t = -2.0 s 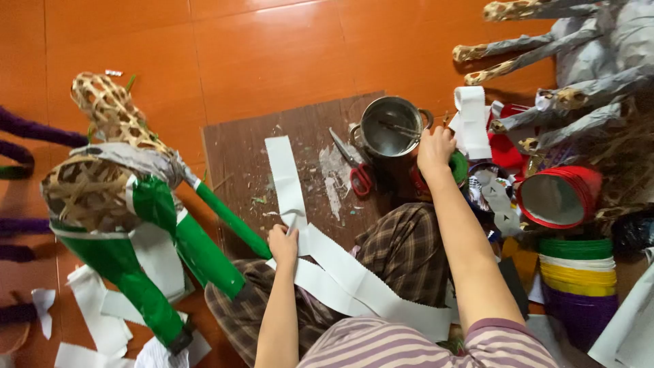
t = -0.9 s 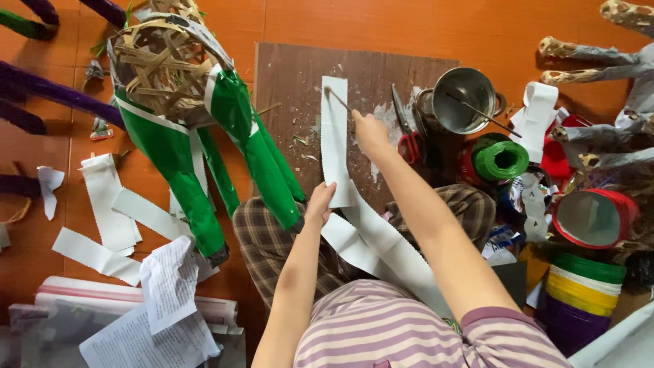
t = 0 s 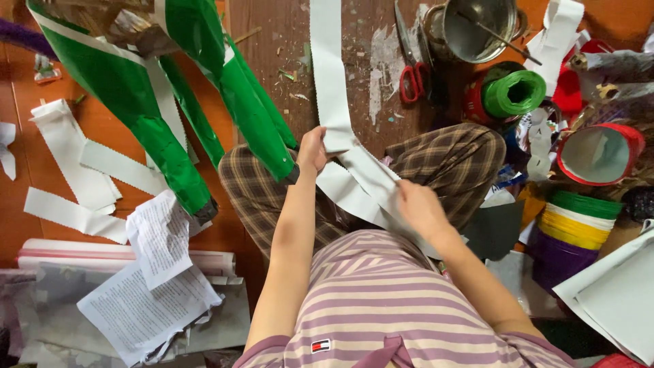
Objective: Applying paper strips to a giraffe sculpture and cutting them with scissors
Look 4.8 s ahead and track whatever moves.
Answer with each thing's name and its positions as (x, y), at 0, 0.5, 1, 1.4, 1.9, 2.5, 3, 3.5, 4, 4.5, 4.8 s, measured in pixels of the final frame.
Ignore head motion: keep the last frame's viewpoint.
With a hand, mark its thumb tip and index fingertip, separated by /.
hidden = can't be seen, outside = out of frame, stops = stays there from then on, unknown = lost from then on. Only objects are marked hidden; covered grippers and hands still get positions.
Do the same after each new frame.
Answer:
woven bamboo giraffe with green legs: (153, 51) (153, 51) (153, 51) (153, 51) (153, 51) (153, 51) (139, 54) (113, 68) (128, 53) stops
wooden glue stick: (376, 170) (360, 80) (340, 31) (357, 40) (382, 59) hidden hidden hidden hidden hidden hidden
green paper strip with white backing: (329, 72) (330, 77) (328, 87) (327, 88) (319, 89) (346, 106) (366, 143) (316, 139) (251, 103) (246, 90) (169, 104)
left hand: (325, 126)/(330, 126) (326, 137)/(339, 142) (325, 119)/(310, 110) (325, 126)/(310, 113) (317, 121)/(313, 116) (334, 110)/(331, 88) (253, 136)/(281, 122) (260, 187)/(220, 146) (229, 154)/(265, 140) (177, 101)/(189, 86) (164, 114)/(214, 124)
right hand: (399, 197)/(393, 186) (382, 117)/(373, 102) (357, 64)/(345, 48) (372, 75)/(363, 59) (379, 70)/(380, 49) (449, 88)/(422, 81) (399, 144)/(408, 143) (330, 128)/(334, 125) (262, 98)/(262, 93) (261, 88)/(268, 82) (148, 104)/(158, 95)

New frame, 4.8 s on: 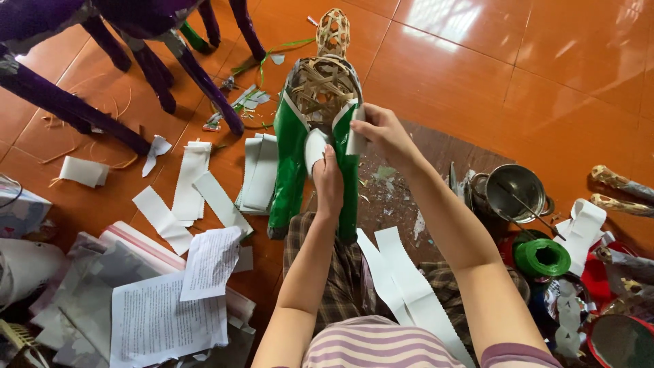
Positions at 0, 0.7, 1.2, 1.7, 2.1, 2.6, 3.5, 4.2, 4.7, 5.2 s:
woven bamboo giraffe with green legs: (320, 118) (320, 118) (320, 118) (320, 118) (329, 105) (327, 108) (329, 106) (328, 108) (317, 130) (324, 107)
green paper strip with white backing: (342, 136) (326, 124) (324, 133) (335, 114) (370, 102) (356, 107) (358, 102) hidden hidden hidden
left hand: (330, 143)/(344, 164) (321, 136)/(329, 141) (321, 127)/(340, 143) (353, 131)/(352, 133) (364, 140)/(371, 98) (367, 143)/(370, 105) (375, 145)/(347, 101) (368, 196)/(335, 165) (344, 217)/(348, 211) (277, 165)/(275, 153)
right hand: (347, 125)/(352, 124) (336, 125)/(336, 130) (333, 152)/(341, 139) (367, 122)/(357, 112) (376, 105)/(375, 105) (365, 103)/(368, 102) (367, 72)/(369, 78) (339, 111)/(364, 60) (460, 223)/(461, 215) (425, 217)/(421, 208)

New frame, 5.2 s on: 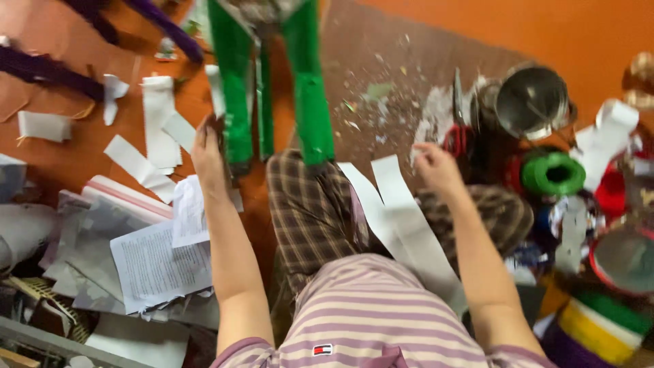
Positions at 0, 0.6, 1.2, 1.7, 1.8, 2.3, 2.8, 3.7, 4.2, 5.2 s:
woven bamboo giraffe with green legs: (268, 36) (267, 25) (268, 30) (272, 20) (276, 27) (276, 39) (281, 96) (264, 48) stops
bunch of folded white and green paper strips: hidden hidden hidden hidden hidden hidden hidden (223, 120) (217, 108) (299, 175)
left hand: (222, 129)/(217, 112) (212, 33)/(205, 11) (200, 10)/(224, 29) (180, 44)/(229, 43) (211, 83)/(234, 73) (274, 151)/(244, 109) (248, 155)/(240, 117) (229, 163)/(223, 156) (230, 149)/(214, 147) (334, 227)/(319, 199)
right hand: (412, 161)/(408, 150) (292, 156)/(317, 93) (291, 164)/(315, 97) (305, 154)/(330, 91) (307, 152)/(334, 92) (307, 154)/(335, 92) (403, 180)/(410, 162) (391, 180)/(394, 170) (379, 187)/(386, 167) (323, 183)/(322, 184)

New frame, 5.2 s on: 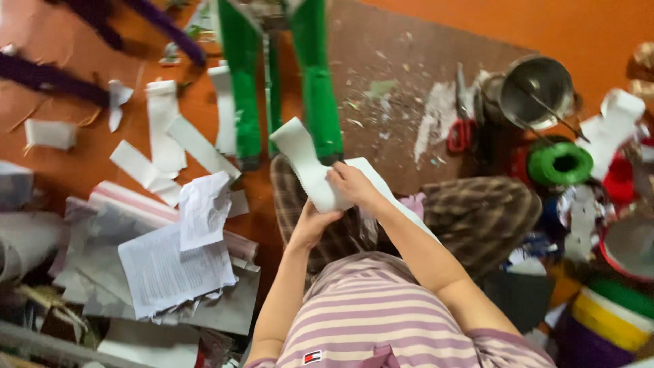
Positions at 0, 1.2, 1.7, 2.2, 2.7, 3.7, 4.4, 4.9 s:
red-handled scissors: (461, 118) (415, 134) (429, 220) (419, 215) (440, 182) (428, 227) (425, 222) (405, 196)
bunch of folded white and green paper strips: (307, 166) (359, 196) (354, 200) (363, 208) (377, 206) (365, 185) (365, 183) (349, 195)
left hand: (342, 217)/(327, 190) (356, 164)/(351, 149) (356, 168)/(346, 138) (374, 197)/(381, 168) (386, 198)/(393, 169) (369, 183)/(368, 168) (371, 192)/(370, 172) (345, 197)/(353, 184)
right hand: (331, 172)/(330, 174) (413, 134)/(415, 131) (447, 234)/(415, 234) (442, 211)/(406, 219) (416, 206)/(427, 174) (457, 250)/(413, 231) (465, 233)/(415, 231) (428, 189)/(414, 207)

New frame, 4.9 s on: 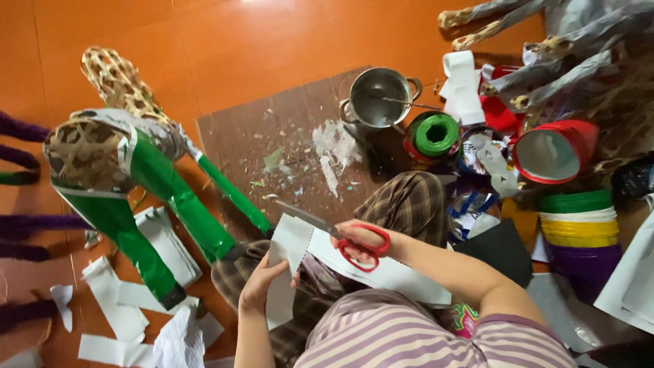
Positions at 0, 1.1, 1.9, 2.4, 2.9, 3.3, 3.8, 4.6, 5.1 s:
wooden glue stick: (400, 129) (400, 129) (400, 129) (400, 129) (400, 129) (387, 95) (372, 85) (376, 100) (338, 137)
red-handled scissors: (339, 235) (360, 143) stops
bunch of folded white and green paper strips: (286, 264) (308, 184) (295, 181) (290, 181) (291, 182) (292, 180) (291, 179) (297, 162) (298, 163)
left hand: (286, 266)/(291, 249) (308, 212)/(304, 205) (278, 197)/(288, 204) (272, 194)/(283, 203) (273, 195)/(283, 205) (274, 194)/(284, 203) (274, 192)/(283, 201) (298, 186)/(296, 190) (303, 190)/(295, 187)
right hand: (339, 226)/(337, 247) (316, 147)/(316, 128) (386, 135)/(389, 115) (397, 113)/(405, 100) (403, 115)/(412, 103) (403, 122)/(406, 107) (384, 115)/(380, 106) (388, 126)/(387, 120) (363, 154)/(357, 149)

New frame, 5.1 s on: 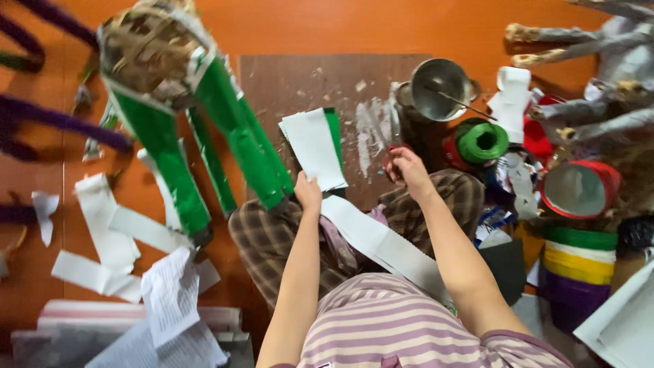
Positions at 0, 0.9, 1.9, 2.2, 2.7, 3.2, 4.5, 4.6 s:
wooden glue stick: (379, 134) (343, 166) (337, 146) (361, 142) (341, 201) (333, 179) (457, 125) (457, 125)
left hand: (315, 178)/(307, 172) (322, 183)/(318, 175) (323, 186)/(313, 183) (319, 178)/(319, 178) (313, 167)/(310, 170) (319, 171)/(319, 172) (313, 183)/(321, 181) (296, 184)/(309, 179)
right hand: (395, 157)/(390, 151) (364, 190)/(356, 177) (361, 171)/(352, 158) (363, 165)/(356, 153) (368, 222)/(360, 215) (368, 199)/(355, 186) (348, 186)/(347, 187) (352, 178)/(352, 179)

